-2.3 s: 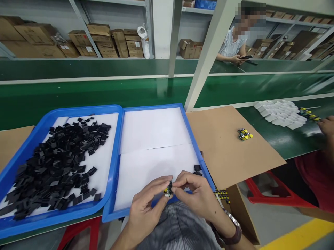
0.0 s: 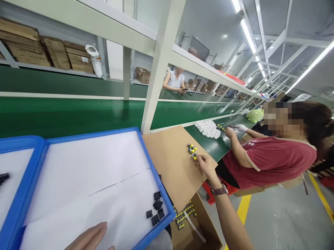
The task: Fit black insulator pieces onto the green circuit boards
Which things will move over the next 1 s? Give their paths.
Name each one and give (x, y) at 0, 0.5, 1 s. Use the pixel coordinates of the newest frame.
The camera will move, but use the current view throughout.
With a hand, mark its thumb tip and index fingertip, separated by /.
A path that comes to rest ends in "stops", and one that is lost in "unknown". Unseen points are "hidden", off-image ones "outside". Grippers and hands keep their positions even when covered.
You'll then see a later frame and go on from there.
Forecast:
small circuit board with yellow transformer: (195, 158) (195, 150) (192, 148)
right hand: (193, 154)/(193, 153) (189, 152)/(195, 144) (178, 172)/(176, 165)

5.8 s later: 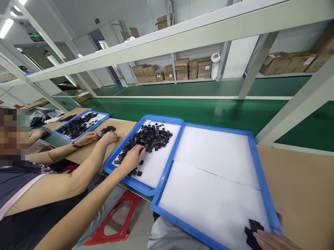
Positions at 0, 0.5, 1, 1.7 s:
handful of black insulator pieces: (141, 153) (159, 138) (259, 206) (249, 203)
left hand: (147, 152)/(145, 148) (166, 136)/(164, 139) (268, 206)/(261, 204) (255, 192)/(267, 199)

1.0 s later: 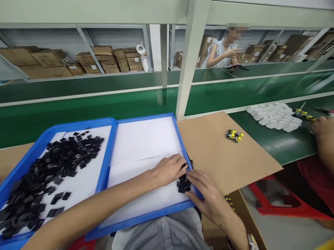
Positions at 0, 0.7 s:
handful of black insulator pieces: (183, 170) (175, 173)
left hand: (186, 167)/(185, 167) (176, 162)/(184, 163)

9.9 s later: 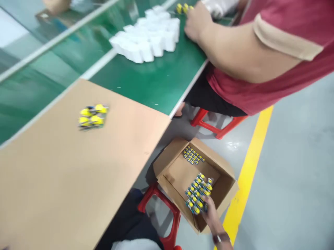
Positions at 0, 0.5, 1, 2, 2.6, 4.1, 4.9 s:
circuit board panel with yellow transformers: (198, 193) (106, 218) hidden outside outside stops
right hand: (203, 193)/(200, 191) (83, 226)/(100, 198) unknown

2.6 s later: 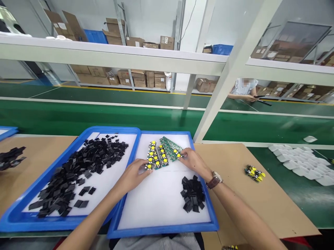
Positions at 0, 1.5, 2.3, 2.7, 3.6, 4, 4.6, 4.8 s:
circuit board strip with yellow transformers: (151, 156) (145, 157) (145, 195) (140, 190) (143, 200) (147, 194) hidden hidden
left hand: (150, 168)/(149, 161) (149, 158)/(148, 148) (146, 194)/(150, 189) (144, 188)/(148, 182) unknown
right hand: (180, 157)/(180, 155) (165, 210)/(162, 191) (156, 203)/(153, 181) (157, 194)/(155, 181) (147, 204)/(136, 195) (161, 234)/(164, 205) (171, 208)/(163, 192) (174, 175)/(172, 166)

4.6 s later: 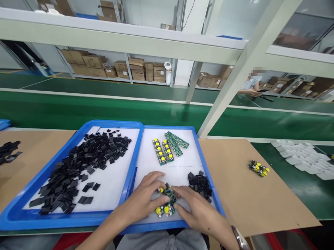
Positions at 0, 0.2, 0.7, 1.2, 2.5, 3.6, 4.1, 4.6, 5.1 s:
green circuit board strip: (174, 145) (174, 145) (172, 146) (166, 151) (150, 183) (148, 190) hidden hidden hidden
green circuit board strip: (178, 140) (178, 140) (178, 140) (178, 140) (178, 140) (178, 140) (176, 140) (161, 154) (163, 174)
left hand: (168, 197)/(167, 193) (165, 205)/(166, 187) (156, 181)/(160, 168) (159, 175)/(164, 159) (150, 181)/(153, 175) (145, 173)/(152, 169) (154, 190)/(155, 176) (151, 175)/(149, 152) (164, 179)/(167, 182)
right hand: (179, 203)/(171, 187) (181, 170)/(178, 161) (177, 148)/(177, 147) (173, 159)/(170, 154) (162, 180)/(158, 175) (153, 193)/(141, 186) (180, 149)/(182, 139) (174, 158)/(170, 149) (172, 173)/(165, 165)

